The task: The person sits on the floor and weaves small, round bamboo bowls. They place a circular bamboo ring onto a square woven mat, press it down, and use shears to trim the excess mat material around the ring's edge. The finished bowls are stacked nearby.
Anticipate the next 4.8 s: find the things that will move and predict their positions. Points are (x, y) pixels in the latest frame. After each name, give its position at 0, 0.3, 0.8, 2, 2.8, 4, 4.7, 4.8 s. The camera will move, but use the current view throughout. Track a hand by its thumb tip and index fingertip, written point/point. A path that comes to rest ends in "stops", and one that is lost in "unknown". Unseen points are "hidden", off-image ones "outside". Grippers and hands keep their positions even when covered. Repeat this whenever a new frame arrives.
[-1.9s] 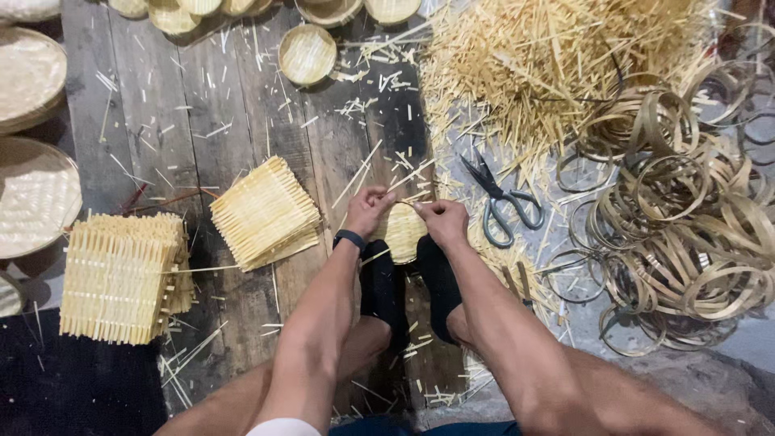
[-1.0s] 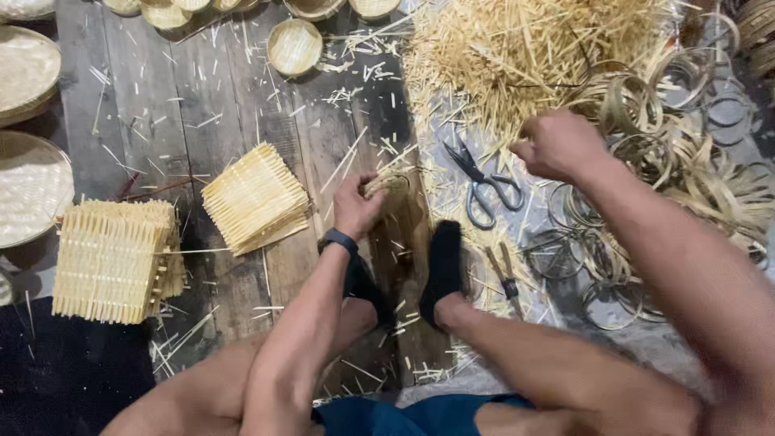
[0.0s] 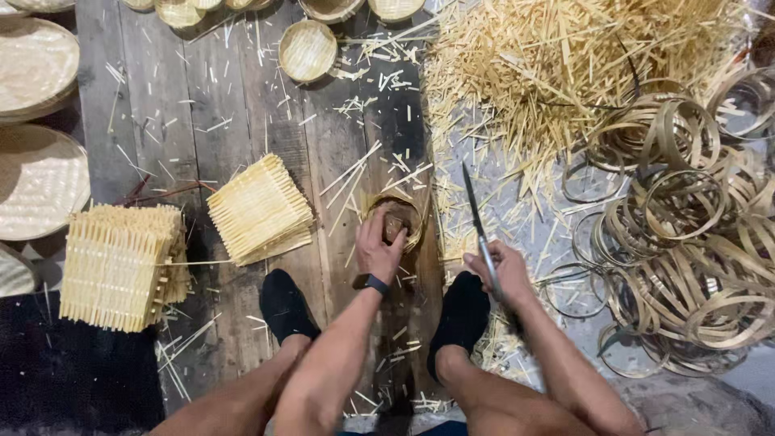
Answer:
large metal shears: (482, 240) (459, 242) (457, 222) (450, 228) stops
round wooden mold with block handle: (395, 223) (391, 223) (396, 227) (396, 236) stops
small woven bamboo bowl with ring rim: (395, 222) (391, 221) (396, 223) (396, 234) (385, 234) (389, 234) stops
left hand: (400, 232)/(380, 208) (403, 231)/(380, 214) (404, 239)/(389, 212) (399, 245)/(395, 217) (399, 245)/(391, 219) (402, 249)/(389, 221) (403, 257)/(400, 230) (405, 255)/(401, 229)
right hand: (465, 258)/(479, 259) (452, 262)/(477, 243) (470, 238)/(490, 225) (465, 241)/(485, 228) (464, 236)/(480, 226) (459, 247)/(475, 228) (474, 239)/(486, 227) (471, 240)/(485, 228)

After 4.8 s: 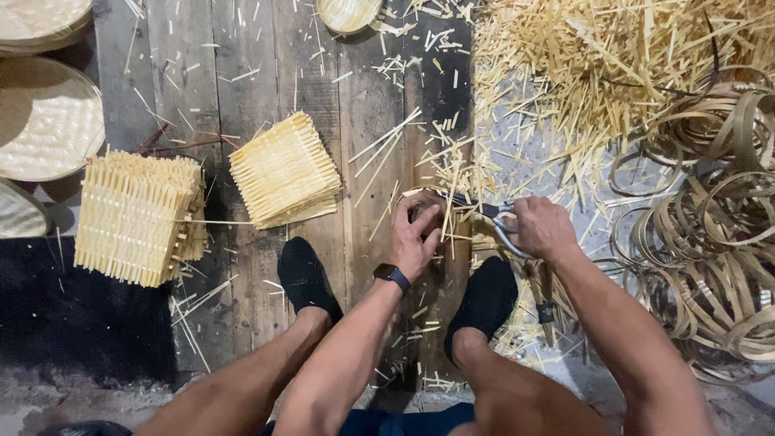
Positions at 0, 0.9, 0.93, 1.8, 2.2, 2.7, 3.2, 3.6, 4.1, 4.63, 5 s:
large metal shears: (490, 211) (499, 207) (500, 206) (552, 182) stops
round wooden mold with block handle: (425, 217) (435, 223) (435, 223) (439, 240) (434, 232) (431, 224) (453, 230) (457, 250) (445, 228) (430, 218) (429, 217)
small woven bamboo bowl with ring rim: (423, 217) (436, 223) (436, 224) (442, 231) (434, 234) (431, 227) (441, 226) (422, 244) hidden hidden hidden
left hand: (438, 234)/(438, 207) (424, 232)/(442, 209) (426, 233)/(443, 210) (431, 210)/(431, 203) (414, 208)/(410, 205) (413, 229)/(416, 226) (436, 214)/(438, 202) (415, 215)/(410, 216) (424, 204)/(423, 207) (319, 192)/(296, 164) (295, 182)/(265, 170)
right hand: (508, 224)/(524, 212) (517, 220)/(529, 212) (516, 221)/(530, 210) (468, 231)/(469, 220) (462, 231)/(465, 239) (454, 234)/(458, 246) (441, 236)/(453, 224) (467, 236)/(464, 240) (473, 222)/(456, 230) (453, 224)/(448, 223) (453, 224)/(447, 231)

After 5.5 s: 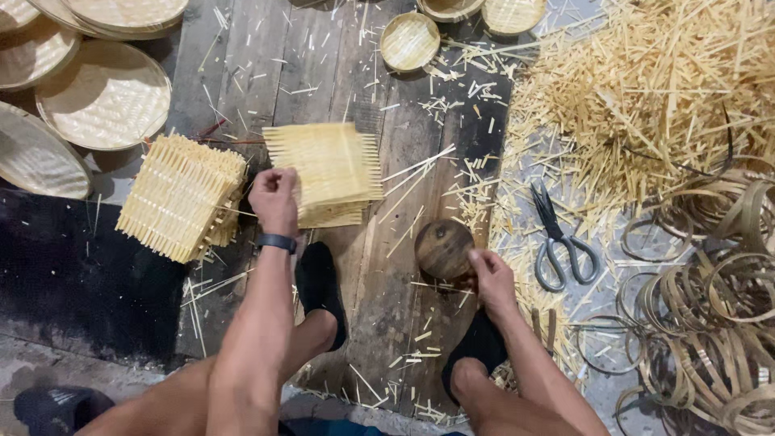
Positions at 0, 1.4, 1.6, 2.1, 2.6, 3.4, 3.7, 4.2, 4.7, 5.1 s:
square woven bamboo mat: (325, 163) (482, 245) stops
thin bamboo ring: hidden hidden hidden (534, 242) (523, 248) (527, 313) (529, 321) (530, 301) (510, 247) (506, 249)
left hand: (293, 172)/(288, 175) (414, 241)/(391, 224) (415, 232)/(393, 214) (487, 223)/(502, 224) (486, 232)/(502, 235) (504, 241)/(523, 252) (511, 208)/(501, 267) (498, 198)/(511, 241) (482, 183)/(489, 201) (478, 191)/(470, 202)
right hand: (473, 254)/(469, 256) (616, 292)/(635, 289) (620, 302)/(627, 300) (574, 264)/(558, 259) (510, 268)/(515, 258) (523, 280)/(530, 259) (523, 289)/(519, 266) (515, 245)/(526, 233) (560, 196)/(543, 229) (544, 208)/(555, 233)

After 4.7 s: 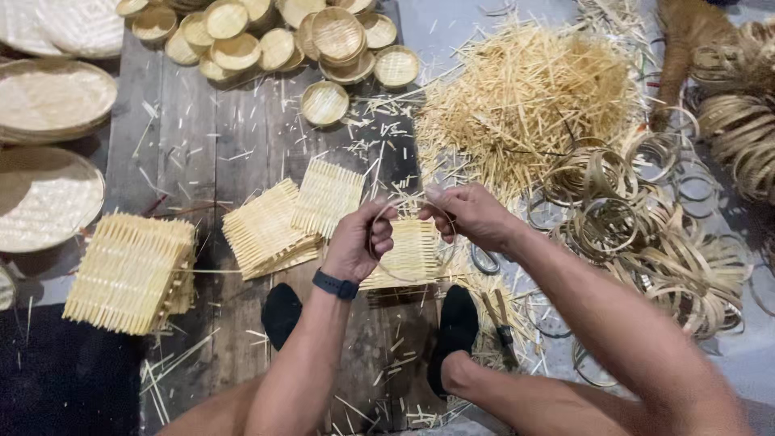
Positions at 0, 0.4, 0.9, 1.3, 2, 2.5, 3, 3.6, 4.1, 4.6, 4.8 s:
thin bamboo ring: (412, 240) (412, 248) (408, 256) (387, 246) (386, 264) (386, 264) (390, 268) (390, 262) (396, 268) stops
left hand: (377, 198)/(387, 210) (380, 211)/(376, 221) (375, 214)/(379, 232) (352, 214)/(357, 222) (360, 263)/(355, 258) (361, 264)/(355, 258) (365, 268)/(358, 262) (380, 241)/(379, 230) (392, 241)/(392, 236) (387, 239)/(385, 238) (385, 241)/(384, 243)
right hand: (431, 192)/(430, 221) (426, 207)/(440, 223) (419, 209)/(434, 227) (411, 234)/(412, 240) (411, 256)/(414, 250) (411, 256)/(414, 252) (413, 260)/(418, 255) (399, 291)/(397, 296) (394, 294)/(401, 301) (390, 293)/(387, 306) (388, 293)/(384, 308)

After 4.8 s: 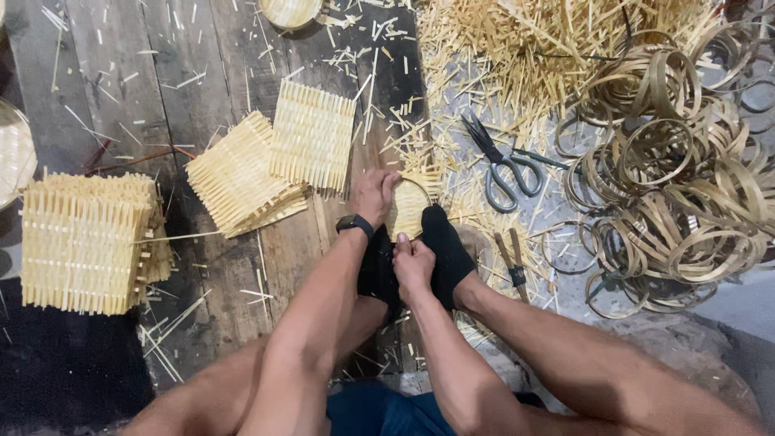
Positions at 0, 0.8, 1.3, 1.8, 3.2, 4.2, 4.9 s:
large metal shears: (499, 159) (499, 159) (499, 159) (499, 159) (483, 199) (460, 191) (454, 192)
left hand: (395, 174)/(393, 174) (395, 173)/(390, 175) (387, 173)/(385, 172) (365, 193)/(363, 197) (399, 222)/(402, 185) (403, 222)/(400, 191) (384, 218)/(395, 188)
right hand: (399, 233)/(395, 248) (422, 199)/(427, 203) (409, 172)/(417, 176) (377, 178)/(394, 183) (473, 219)/(488, 211) (469, 208)/(486, 190) (472, 205)/(480, 193)

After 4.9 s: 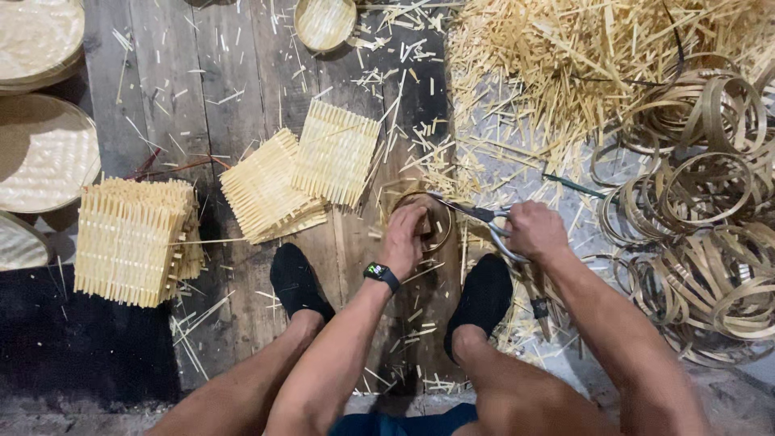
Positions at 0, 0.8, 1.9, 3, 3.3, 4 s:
large metal shears: (487, 216) (487, 219) (481, 219) (520, 201) stops
round wooden mold with block handle: (421, 223) (425, 226) (429, 231) (430, 240) (431, 227) (440, 236)
square woven bamboo mat: (421, 222) (425, 221) (428, 229) (430, 245) (430, 229) (432, 235)
thin bamboo ring: (421, 223) (425, 226) (428, 230) (430, 243) (430, 228) (432, 235)
left hand: (411, 236)/(424, 208) (423, 242)/(424, 211) (422, 249)/(440, 221) (412, 213)/(411, 211) (410, 241)/(415, 238) (427, 219)/(430, 213)
right hand: (507, 230)/(518, 218) (505, 233)/(518, 222) (493, 236)/(515, 218) (451, 231)/(453, 236) (450, 235)/(454, 243) (438, 243)/(449, 239)

